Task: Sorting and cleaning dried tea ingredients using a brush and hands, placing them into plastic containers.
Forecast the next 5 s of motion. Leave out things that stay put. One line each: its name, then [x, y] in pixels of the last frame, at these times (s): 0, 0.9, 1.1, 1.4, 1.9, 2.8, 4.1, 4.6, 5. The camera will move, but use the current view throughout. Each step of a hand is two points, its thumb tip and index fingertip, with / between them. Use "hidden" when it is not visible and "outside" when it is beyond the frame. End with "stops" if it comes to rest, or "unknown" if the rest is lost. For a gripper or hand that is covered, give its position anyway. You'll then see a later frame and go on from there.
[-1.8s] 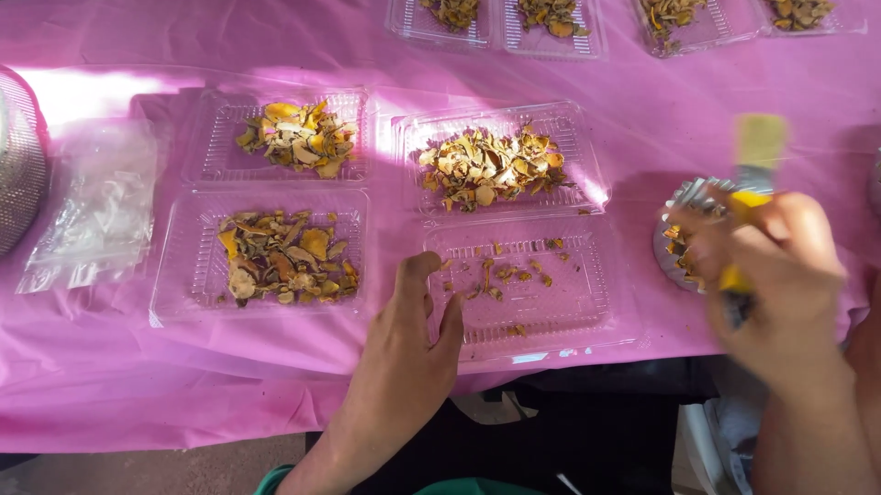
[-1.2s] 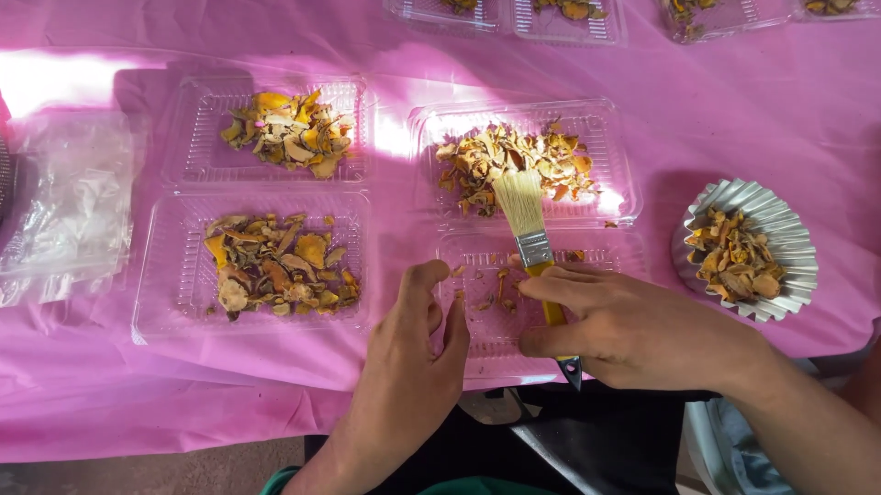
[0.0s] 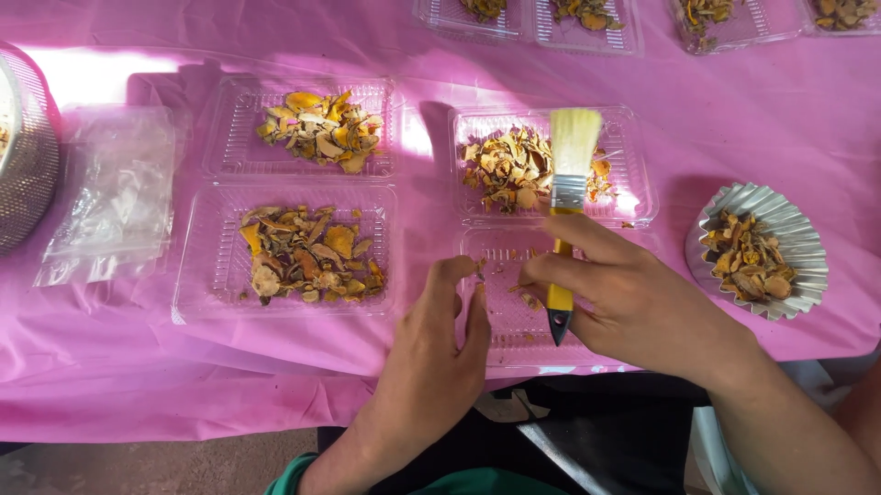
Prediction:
yellow-handled brush: [566, 224] [734, 360] [693, 348] [650, 315] [695, 392] outside [579, 244] [656, 283] [687, 332]
thin dried root sliver: hidden [542, 292] [549, 296] [575, 318] [577, 322] [841, 265] hidden hidden hidden
left hand: [482, 302]/[480, 276] [531, 304]/[538, 314] [532, 311]/[539, 321] [550, 326]/[549, 345] [557, 321]/[560, 347] [517, 334]/[525, 319] [510, 330]/[515, 324] [559, 331]/[562, 330] [546, 334]/[544, 359]
right hand: [596, 297]/[532, 293] [786, 388]/[744, 374] [726, 361]/[689, 363] [591, 354]/[602, 322] [718, 397]/[666, 379] [863, 274]/[847, 270] [602, 321]/[546, 307] [589, 337]/[593, 327] [654, 351]/[642, 313]

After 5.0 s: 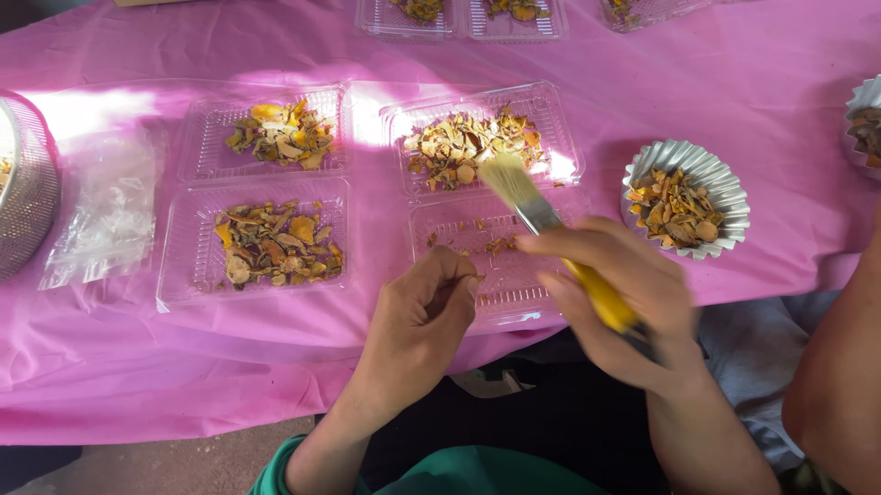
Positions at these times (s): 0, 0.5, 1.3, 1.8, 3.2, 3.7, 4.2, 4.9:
yellow-handled brush: [567, 254] [589, 328] [532, 278] [596, 339] [706, 184] [554, 203] [556, 215] [582, 241]
small dried root bit: [480, 278] [472, 285] [490, 300] [492, 291] hidden hidden hidden hidden
tiny dried root bit: hidden hidden hidden hidden hidden [498, 242] [492, 263] [518, 302]
left hand: [470, 281]/[469, 302] [459, 287]/[458, 312] [478, 301]/[476, 333] [483, 295]/[474, 316] [432, 294]/[429, 273] [432, 291]/[431, 271] [468, 287]/[463, 296] [515, 297]/[518, 317]
right hand: [543, 275]/[530, 243] [589, 338]/[555, 316] [500, 307]/[503, 288] [605, 352]/[579, 319] [676, 204]/[663, 192] [510, 256]/[492, 236] [507, 271]/[496, 255] [526, 310]/[527, 292]

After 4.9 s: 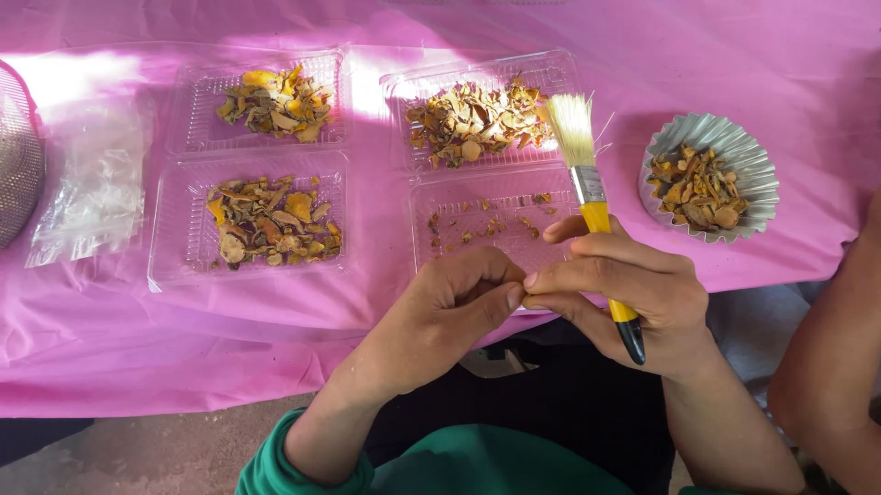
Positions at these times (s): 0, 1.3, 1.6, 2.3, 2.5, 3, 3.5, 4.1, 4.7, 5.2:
yellow-handled brush: [597, 227] [495, 180] [534, 184] [656, 285] [632, 354] [637, 354] [568, 269] [682, 298] [685, 287] [644, 275]
small yellow dried root piece: hidden hidden [474, 243] [483, 245] [490, 246] [495, 255] [527, 284] [532, 278] [533, 295] hidden
left hand: [522, 286]/[524, 307] [444, 263]/[448, 259] [451, 255]/[455, 249] [473, 257]/[485, 262] [481, 260]/[491, 271] [488, 268]/[504, 265] [527, 293]/[522, 321] [521, 289]/[518, 313] [520, 307]/[523, 329] [501, 327]/[509, 325]
right hand: [532, 301]/[535, 281] [509, 247]/[484, 256] [482, 250]/[481, 239] [754, 384]/[662, 232] [758, 449]/[616, 331] [708, 428]/[632, 333] [543, 298]/[542, 285] [698, 317]/[704, 263] [673, 290]/[662, 273] [638, 336]/[592, 307]

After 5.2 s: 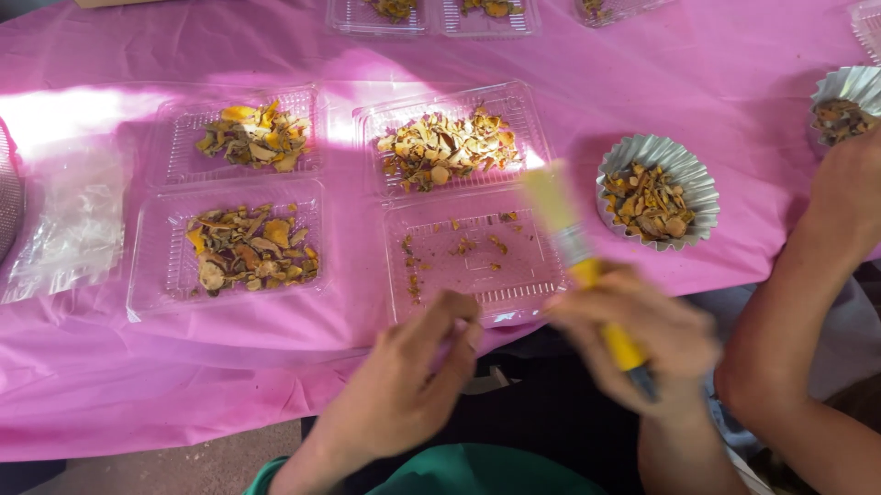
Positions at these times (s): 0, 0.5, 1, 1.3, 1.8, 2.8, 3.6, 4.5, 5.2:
yellow-handled brush: [592, 282] [744, 180] [506, 203] [537, 193] [529, 190] [641, 307] [579, 268] [550, 269] [737, 173]
small orange dried root piece: hidden hidden hidden hidden [463, 249] [487, 250] [499, 275] [506, 272] hidden
left hand: [469, 338]/[477, 336] [394, 288]/[394, 270] [386, 288]/[392, 281] [393, 290]/[393, 287] [400, 292]/[404, 291] [476, 269]/[472, 271] [486, 279]/[483, 304] [504, 285]/[498, 310] [633, 186]/[649, 176]
right hand: [589, 338]/[549, 314] [697, 188]/[688, 184] [472, 234]/[461, 227] [498, 234]/[460, 222] [472, 254]/[466, 251] [743, 415]/[644, 301] [526, 298]/[529, 266] [514, 267]/[517, 261] [691, 183]/[694, 189]

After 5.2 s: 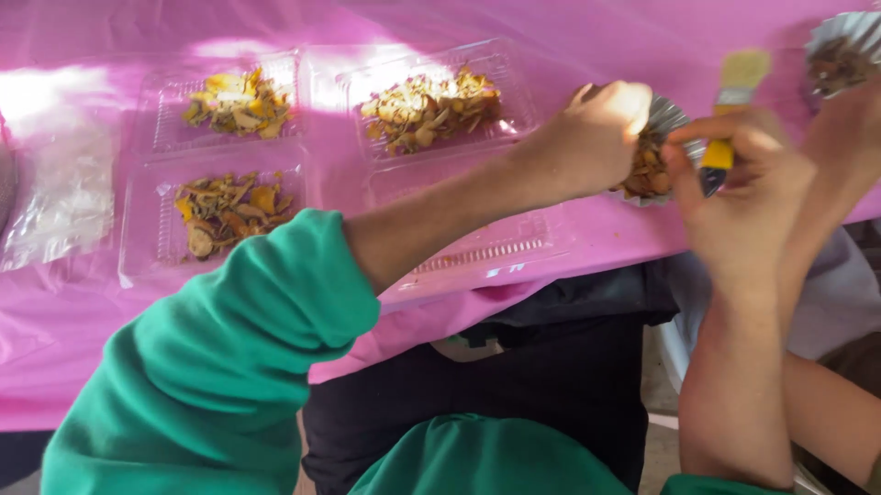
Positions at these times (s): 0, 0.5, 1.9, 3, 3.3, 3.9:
yellow-handled brush: [725, 127] [759, 191] [509, 232] [401, 212] stops
clear clamshell container with pale dried slices: [452, 162] [452, 162] [419, 135] stops
left hand: [618, 142]/[634, 131] [476, 250]/[463, 232] [390, 284]/[419, 245] [379, 331]/[373, 308] [388, 332]/[389, 305] [390, 333]/[392, 311]
right hand: [674, 134]/[676, 140] [723, 205]/[709, 204] [481, 250]/[464, 231] [358, 221]/[384, 204] [406, 251]/[411, 245] [562, 123]/[559, 120]

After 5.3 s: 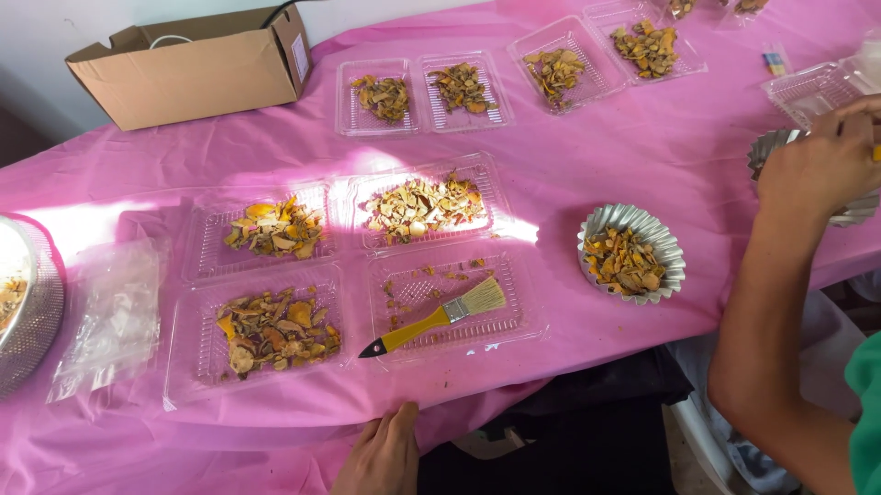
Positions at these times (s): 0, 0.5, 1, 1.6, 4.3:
small clear zip bag: hidden hidden hidden [459, 431] [535, 423]
left hand: [402, 433]/[410, 407] [400, 433]/[410, 404] [411, 439]/[422, 369] [426, 426]/[436, 452] [532, 438]/[547, 396]
right hand: [831, 131]/[844, 104] [836, 135]/[830, 122] [539, 287]/[485, 280] [490, 428]/[489, 309] [814, 146]/[815, 139]

